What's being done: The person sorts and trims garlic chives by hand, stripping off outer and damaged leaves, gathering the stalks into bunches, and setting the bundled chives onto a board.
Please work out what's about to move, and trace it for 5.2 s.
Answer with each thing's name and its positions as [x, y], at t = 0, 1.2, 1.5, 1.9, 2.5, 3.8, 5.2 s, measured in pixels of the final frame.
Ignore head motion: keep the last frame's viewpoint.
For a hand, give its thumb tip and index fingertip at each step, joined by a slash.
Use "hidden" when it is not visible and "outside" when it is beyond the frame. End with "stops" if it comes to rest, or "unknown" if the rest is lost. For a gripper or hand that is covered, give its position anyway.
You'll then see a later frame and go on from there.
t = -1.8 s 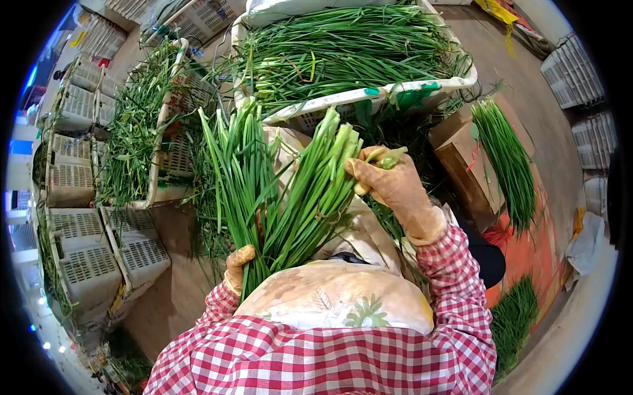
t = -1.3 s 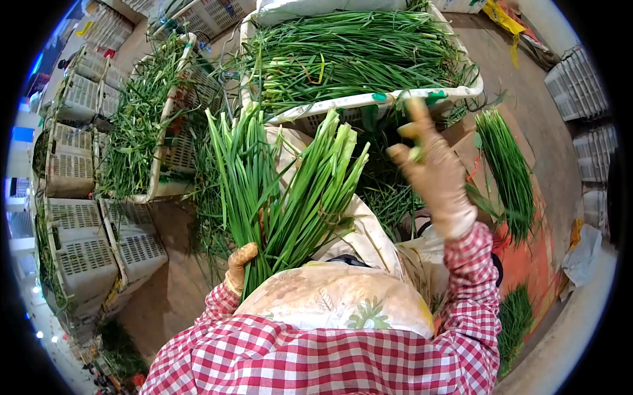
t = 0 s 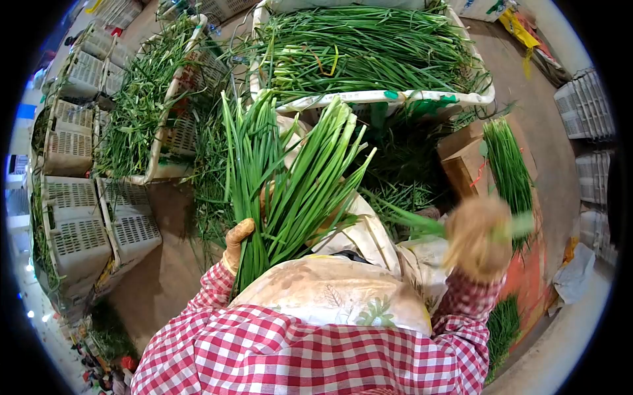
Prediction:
bunch of garlic chives: [252, 168] [248, 165] [272, 158] [307, 159] [295, 161] [322, 147] [309, 142]
bunch of garlic chives: [316, 183] [311, 190] [328, 184] [375, 182] [349, 191] [348, 203] [366, 161]
left hand: [249, 222]/[269, 191] [245, 236]/[263, 201] [273, 212]/[297, 189] [318, 233]/[324, 214] [294, 218]/[302, 213] [286, 219]/[312, 202] [323, 227]/[321, 195]
right hand: [439, 216]/[430, 185] [487, 128]/[451, 144] [378, 179]/[359, 208] [303, 220]/[311, 180] [551, 122]/[541, 114] [491, 126]/[492, 117] [330, 214]/[339, 179]

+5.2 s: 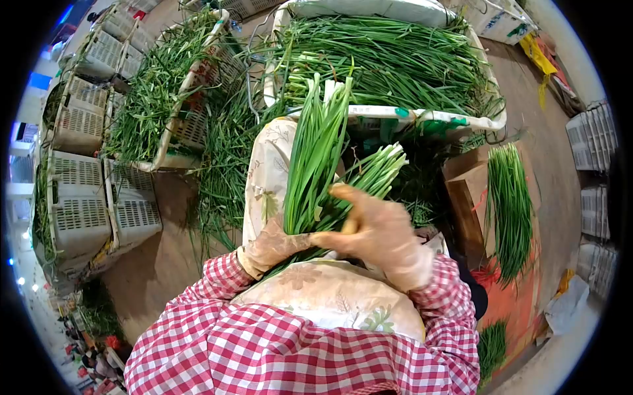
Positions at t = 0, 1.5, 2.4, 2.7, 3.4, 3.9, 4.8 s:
bunch of garlic chives: [315, 153] [298, 177] [321, 183] [332, 184] [313, 183] [303, 183] [296, 183]
bunch of garlic chives: [368, 178] [348, 206] [365, 221] [375, 223] [365, 219] [355, 223] [348, 214]
left hand: [318, 237]/[320, 206] [269, 238]/[291, 220] [302, 228]/[310, 223] [318, 254]/[325, 225] [300, 241]/[306, 221] [288, 250]/[292, 222] [278, 243]/[283, 217]
right hand: [326, 226]/[339, 194] [447, 147]/[433, 154] [407, 205]/[409, 191] [414, 204]/[411, 191] [474, 177]/[472, 178] [455, 158]/[438, 162] [539, 164]/[542, 170]

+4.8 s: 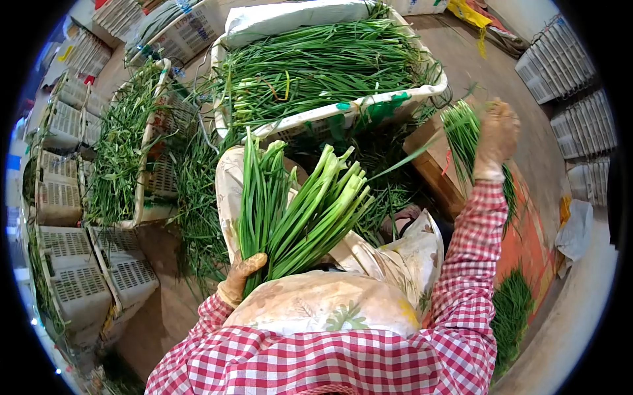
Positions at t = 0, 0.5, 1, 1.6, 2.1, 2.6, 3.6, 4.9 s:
bunch of garlic chives: [262, 197] [254, 195] [256, 189] [259, 195] [253, 199] [254, 196] [260, 177] [257, 189]
bunch of garlic chives: [318, 212] [324, 220] [325, 225] [333, 229] [323, 219] [321, 225] [334, 208] [330, 211]
left hand: [260, 257]/[260, 233] [275, 263]/[270, 239] [280, 263]/[280, 240] [277, 264]/[283, 239] [263, 257]/[268, 238] [272, 265]/[273, 243] [288, 249]/[283, 223] [285, 265]/[284, 242]
right hand: [484, 102]/[489, 107] [356, 189]/[362, 170] [354, 200]/[356, 184] [387, 170]/[385, 165] [408, 187]/[403, 181] [360, 200]/[358, 184] [363, 187]/[340, 176] [383, 174]/[394, 157]

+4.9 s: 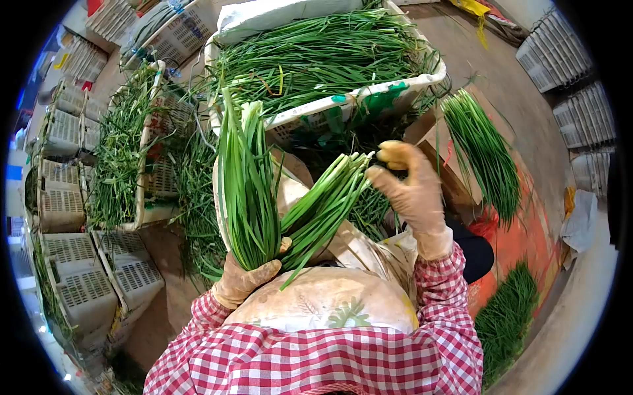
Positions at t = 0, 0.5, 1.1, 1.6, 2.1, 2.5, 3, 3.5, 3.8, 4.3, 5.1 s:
bunch of garlic chives: [249, 188] [251, 195] [260, 196] [242, 196] [249, 198] [249, 199] [255, 197] [262, 200] [262, 200] [271, 203] [263, 200]
bunch of garlic chives: [324, 207] [331, 215] [331, 217] [320, 214] [319, 218] [326, 216] [330, 220] [330, 221] [331, 220] [338, 219] [332, 217]
left hand: [280, 264]/[279, 240] [272, 264]/[273, 239] [269, 259]/[275, 236] [269, 264]/[269, 245] [263, 263]/[276, 246] [261, 262]/[273, 246] [260, 259]/[276, 245] [253, 261]/[270, 247] [259, 264]/[276, 247] [258, 260]/[280, 251] [252, 263]/[275, 250]
right hand: [377, 168]/[390, 150] [409, 148]/[401, 136] [393, 155]/[399, 157] [364, 189]/[377, 172] [356, 193]/[369, 138] [422, 130]/[429, 112] [381, 186]/[387, 184] [426, 142]/[432, 128] [367, 191]/[364, 185] [392, 179]/[387, 179] [448, 135]/[435, 131]

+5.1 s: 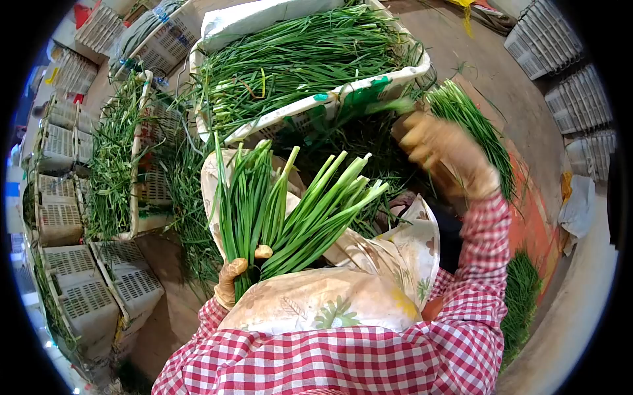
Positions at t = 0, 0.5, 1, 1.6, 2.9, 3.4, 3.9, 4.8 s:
bunch of garlic chives: [247, 202] [247, 203] [231, 200] [226, 204] [269, 165] [283, 153] [279, 165] [285, 163]
bunch of garlic chives: [318, 215] [322, 218] [317, 212] [313, 213] [550, 149] [494, 127] [483, 129] [502, 148]
left hand: [239, 264]/[262, 251] [246, 263]/[268, 248] [252, 261]/[265, 243] [248, 264]/[259, 241] [281, 232]/[278, 213] [298, 216]/[297, 207] [290, 230]/[293, 222] [297, 224]/[296, 214]
right hand: [429, 126]/[417, 123] [378, 194]/[384, 189] [357, 162]/[358, 139] [373, 223]/[374, 178] [488, 70]/[494, 73] [471, 94]/[470, 91] [435, 120]/[443, 118] [465, 110]/[472, 106]

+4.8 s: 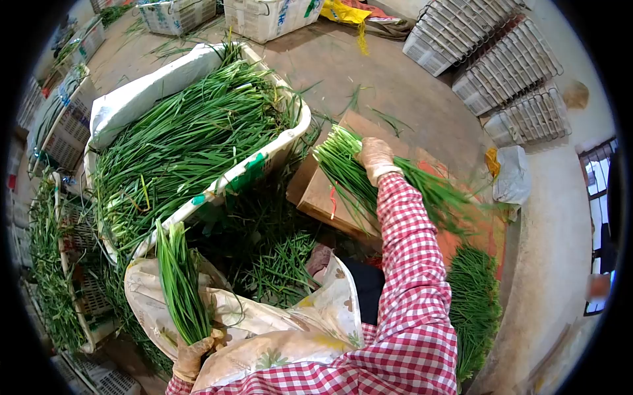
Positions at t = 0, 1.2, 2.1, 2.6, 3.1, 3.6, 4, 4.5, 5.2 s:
bunch of garlic chives: [182, 284] [176, 279] [203, 331] [197, 326] [207, 326] [207, 305] [219, 326] [204, 319] [213, 332]
left hand: [211, 339]/[209, 327] [209, 341]/[207, 328] [203, 379]/[213, 348] [201, 370]/[205, 345] [210, 368]/[209, 346] [218, 348]/[196, 322] [189, 348]/[180, 326] [213, 363]/[205, 334] [225, 368]/[221, 351]
right hand: [357, 156]/[366, 148] [292, 180]/[298, 151] [201, 250]/[181, 266] [275, 244]/[272, 249] [254, 296]/[267, 325] [228, 291]/[204, 293] [223, 279]/[180, 287] [264, 247]/[247, 233] [226, 315]/[223, 296]

